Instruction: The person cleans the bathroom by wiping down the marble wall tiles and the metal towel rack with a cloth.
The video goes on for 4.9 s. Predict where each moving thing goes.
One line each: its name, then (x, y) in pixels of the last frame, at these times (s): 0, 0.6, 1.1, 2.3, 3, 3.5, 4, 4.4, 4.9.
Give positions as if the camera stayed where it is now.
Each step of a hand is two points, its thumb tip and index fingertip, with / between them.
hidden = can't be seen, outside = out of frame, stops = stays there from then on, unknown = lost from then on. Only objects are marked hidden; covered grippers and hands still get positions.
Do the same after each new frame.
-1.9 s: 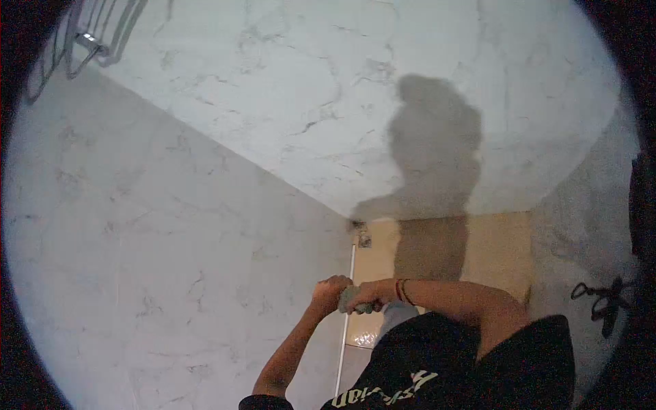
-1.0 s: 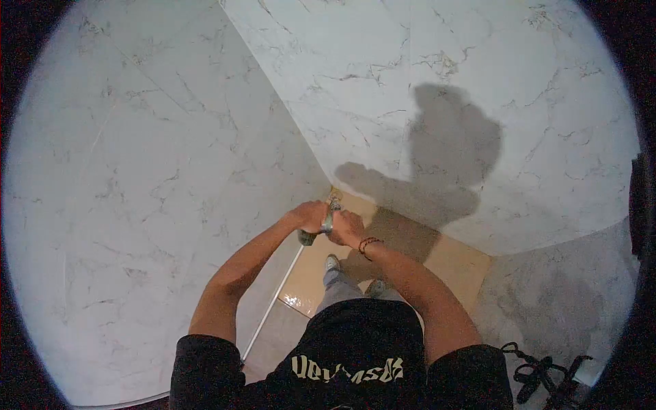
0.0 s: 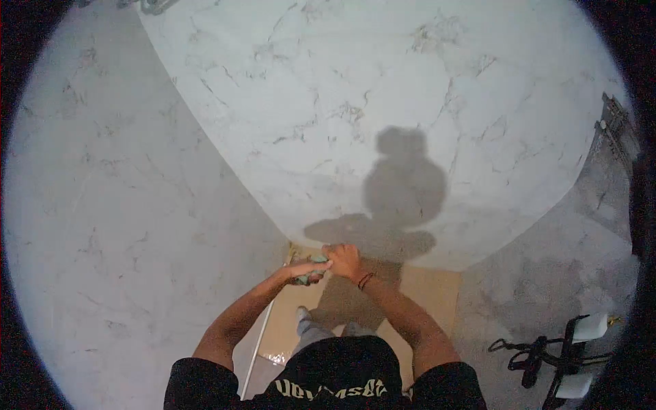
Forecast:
green cleaning cloth: (316, 266) (330, 248) (333, 244) (406, 218) hidden hidden hidden hidden hidden
left hand: (329, 264)/(320, 275) (311, 238)/(314, 251) (329, 238)/(330, 235) (282, 235)/(286, 218) outside unknown
right hand: (327, 262)/(327, 250) (332, 265)/(344, 244) (335, 259)/(341, 240) (444, 218)/(421, 202) unknown

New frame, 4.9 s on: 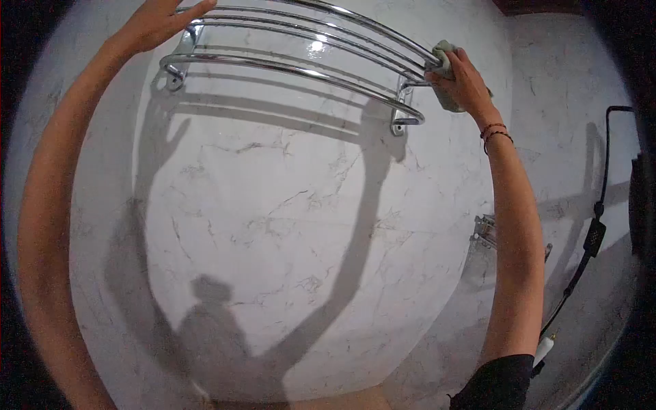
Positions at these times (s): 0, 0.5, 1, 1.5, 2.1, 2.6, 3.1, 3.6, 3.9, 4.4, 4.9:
green cleaning cloth: (448, 76) (422, 54) (362, 27) (299, 9) outside outside (198, 0) (178, 4) (136, 81) (224, 353) (315, 402)
left hand: (211, 5)/outside (214, 5)/outside (212, 7)/outside (207, 11)/outside (189, 23)/outside unknown
right hand: (426, 74)/(442, 55) (400, 55)/(417, 44) (326, 25)/(348, 11) (266, 10)/outside (207, 6)/outside unknown

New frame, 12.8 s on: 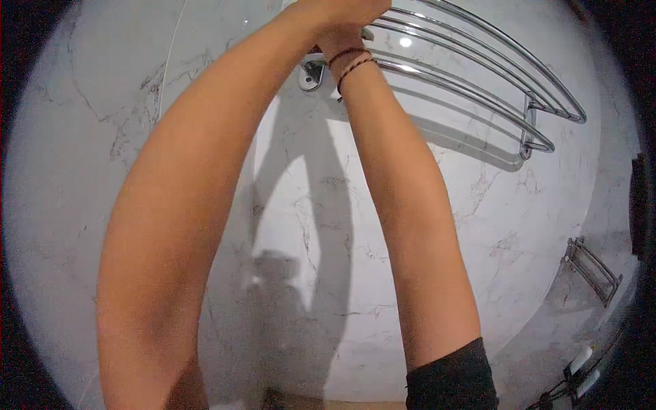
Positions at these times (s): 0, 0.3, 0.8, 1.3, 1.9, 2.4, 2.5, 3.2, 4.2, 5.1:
green cleaning cloth: hidden (325, 41) (423, 249) (349, 377) outside outside outside outside outside outside
left hand: outside outside (349, 162)/(327, 116) (330, 381)/(322, 367) outside outside outside outside outside outside
right hand: outside (365, 3)/outside (453, 222)/(423, 206) (314, 382)/(311, 376) outside outside outside outside outside/(283, 405) outside

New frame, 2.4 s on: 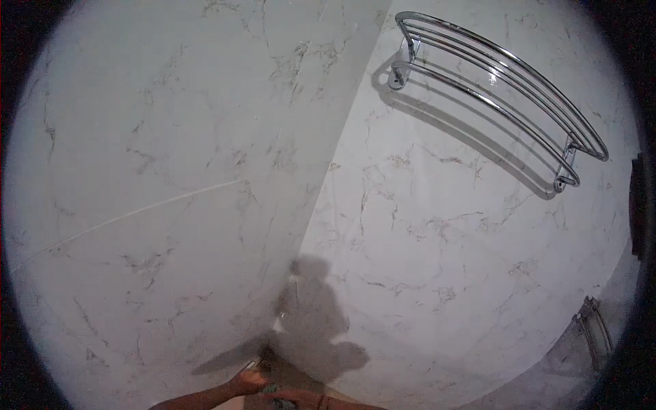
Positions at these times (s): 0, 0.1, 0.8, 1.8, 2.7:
green cleaning cloth: (275, 395) (269, 392) (269, 366) (276, 350) (303, 363)
left hand: (263, 387)/(272, 379) (262, 387)/(270, 380) (265, 368)/(271, 356) (275, 363)/(283, 349) (268, 386)/(269, 376)
right hand: (268, 385)/(270, 379) (267, 387)/(270, 381) (264, 380)/(270, 361) (281, 359)/(281, 338) (299, 366)/(292, 375)

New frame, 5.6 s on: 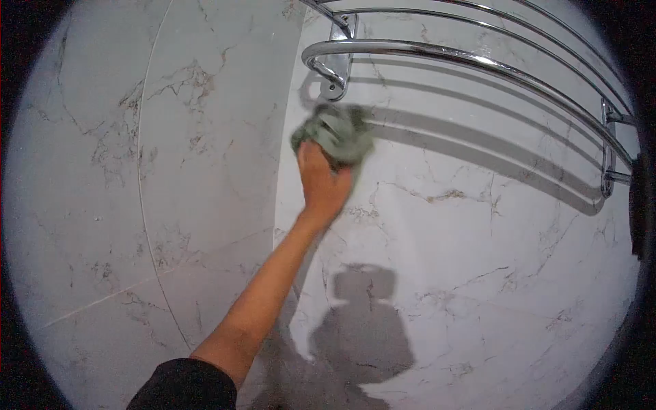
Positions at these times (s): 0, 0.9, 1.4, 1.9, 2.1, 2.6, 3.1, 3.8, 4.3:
green cleaning cloth: hidden hidden hidden hidden (513, 131) (510, 135) (587, 171) (540, 143) (410, 79)

